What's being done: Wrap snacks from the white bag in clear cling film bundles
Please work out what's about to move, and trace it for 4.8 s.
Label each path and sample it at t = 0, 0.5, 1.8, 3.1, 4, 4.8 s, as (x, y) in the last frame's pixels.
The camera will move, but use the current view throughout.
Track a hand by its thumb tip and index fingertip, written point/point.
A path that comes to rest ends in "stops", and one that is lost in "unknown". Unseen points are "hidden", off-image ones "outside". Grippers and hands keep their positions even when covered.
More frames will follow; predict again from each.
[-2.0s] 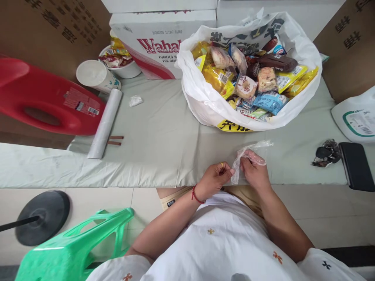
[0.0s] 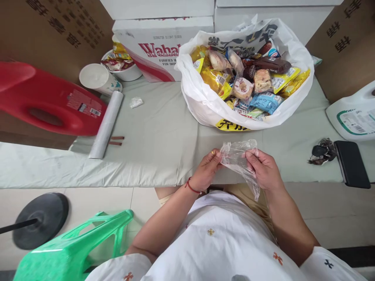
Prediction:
clear cling film sheet: (239, 158) (236, 163) (248, 159) (245, 159) (249, 169) (240, 166)
left hand: (224, 153)/(220, 161) (230, 150)/(228, 158) (248, 164)/(244, 171) (234, 165)/(226, 166) (242, 203)/(237, 202) (233, 164)/(221, 162)
right hand: (246, 152)/(242, 159) (244, 153)/(240, 159) (257, 141)/(252, 148) (248, 169)/(251, 178) (262, 156)/(262, 158) (254, 155)/(252, 159)

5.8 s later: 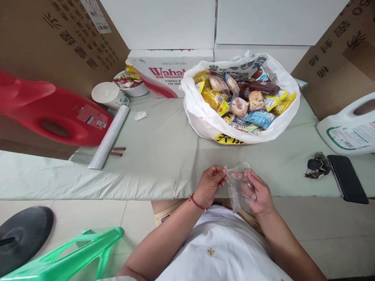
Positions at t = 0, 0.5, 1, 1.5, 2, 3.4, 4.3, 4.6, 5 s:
clear cling film sheet: (237, 182) (244, 183) (244, 181) (243, 183) (242, 181) (239, 170) (229, 172) (231, 169) (227, 170)
left hand: (231, 170)/(224, 175) (232, 165)/(231, 176) (228, 169)/(221, 175) (234, 174)/(226, 178) (226, 175)/(220, 175) (224, 165)/(230, 185) (214, 168)/(206, 176) (225, 170)/(218, 172) (209, 174)/(203, 178)
right hand: (247, 172)/(247, 177) (252, 170)/(251, 175) (255, 170)/(255, 174) (251, 169)/(252, 174) (252, 165)/(253, 173) (257, 157)/(256, 167) (249, 154)/(251, 162) (250, 148)/(252, 154) (247, 150)/(249, 156)

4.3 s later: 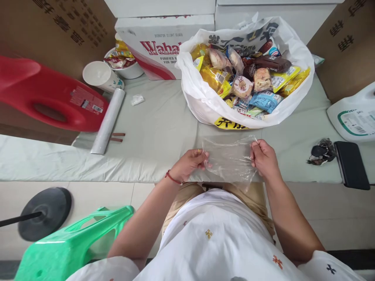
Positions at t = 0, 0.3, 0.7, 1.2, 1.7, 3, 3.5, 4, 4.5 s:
clear cling film sheet: (230, 158) (232, 156) (227, 156) (225, 156) (223, 154) (227, 157) stops
blue snack packet: (266, 101) (266, 101) (266, 101) (266, 101) (266, 101) (266, 101) (266, 101) (264, 101) (286, 92)
left hand: (214, 153)/(206, 161) (224, 156)/(218, 158) (208, 159)/(202, 163) (205, 159)/(200, 165) (197, 153)/(198, 158) (220, 167)/(211, 145) (220, 170)/(212, 146) (215, 169)/(209, 148) (216, 173)/(208, 149)
right hand: (251, 140)/(253, 148) (252, 133)/(253, 140) (249, 136)/(250, 142) (250, 139)/(251, 146) (250, 139)/(248, 147) (257, 166)/(259, 166) unknown

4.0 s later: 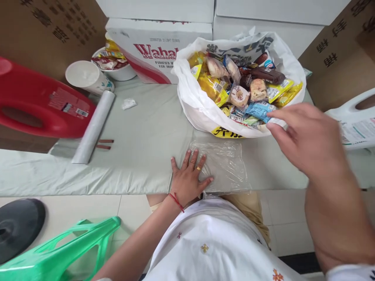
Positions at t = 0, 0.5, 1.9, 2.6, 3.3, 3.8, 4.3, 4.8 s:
clear cling film sheet: (221, 165) (221, 165) (225, 171) (222, 159) (212, 160) (219, 161) (220, 168) (212, 169)
blue snack packet: (261, 112) (282, 105) (220, 163) (216, 164) (209, 163) (214, 165) (211, 167) (209, 167)
left hand: (212, 178)/(206, 156) (213, 182)/(205, 158) (217, 209)/(216, 197) (218, 148)/(217, 149) (196, 148)/(200, 152) (204, 163)/(211, 164) (204, 175)/(206, 158) (192, 171)/(184, 180)
right hand: (265, 130)/(264, 120) (271, 119)/(278, 104) (225, 139)/(223, 139) (216, 173)/(220, 158) (216, 166)/(211, 157) (209, 188)/(205, 181) (219, 204)/(213, 201) (215, 184)/(221, 175)

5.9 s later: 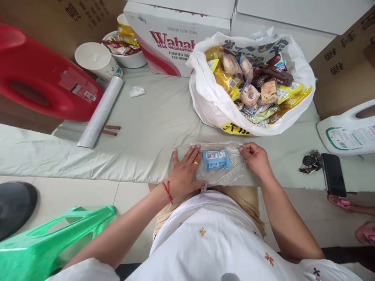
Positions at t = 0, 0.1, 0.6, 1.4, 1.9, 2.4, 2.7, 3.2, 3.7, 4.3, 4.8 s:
clear cling film sheet: (224, 165) (223, 164) (213, 162) (213, 162) (213, 162) (213, 162) (213, 162) (209, 159) (211, 155) stops
blue snack packet: (216, 159) (216, 159) (216, 159) (216, 159) (216, 159) (216, 159) (208, 154) (207, 153) (208, 152) stops
light green snack packet: (265, 115) (265, 115) (258, 118) (205, 174) (207, 174) (204, 169) (206, 168) (207, 167) (211, 166) (210, 164) (214, 164)
left hand: (207, 180)/(205, 153) (203, 177)/(205, 156) (193, 174)/(190, 176) (181, 178)/(191, 174) (182, 178)/(191, 173) (182, 178)/(191, 173) (181, 177)/(191, 173) (199, 183)/(200, 184) (201, 162)/(205, 164) (197, 154)/(199, 158) (198, 153)/(197, 156)
right hand: (239, 148)/(242, 152) (243, 150)/(245, 153) (262, 113)/(261, 114) (215, 174)/(214, 173) (217, 174)/(215, 169) (214, 171)/(211, 168) (213, 169)/(208, 153) (213, 167)/(208, 151) (213, 166)/(207, 152) (221, 158)/(222, 162) (218, 155)/(229, 163)

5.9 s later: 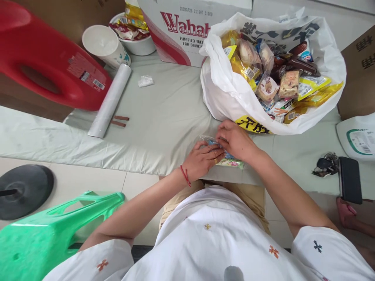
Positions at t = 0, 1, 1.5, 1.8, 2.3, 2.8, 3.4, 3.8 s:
blue snack packet: (216, 146) (212, 152) (222, 149) (221, 148) (226, 150) stops
light green snack packet: (231, 163) (218, 163) (218, 164) (220, 163) (229, 162) (234, 163) (231, 165) (224, 160)
left hand: (216, 158)/(227, 155) (218, 158)/(212, 128) (216, 155)/(219, 154) (217, 157)/(222, 158) (216, 157)/(222, 161) (229, 156)/(228, 151) (228, 155)/(226, 158) (224, 159)/(227, 157)
right hand: (219, 138)/(217, 141) (221, 153)/(216, 151) (223, 161)/(216, 159) (225, 161)/(217, 159) (234, 147)/(225, 140) (238, 148)/(230, 146) (229, 166)/(229, 160) (236, 160)/(231, 161)

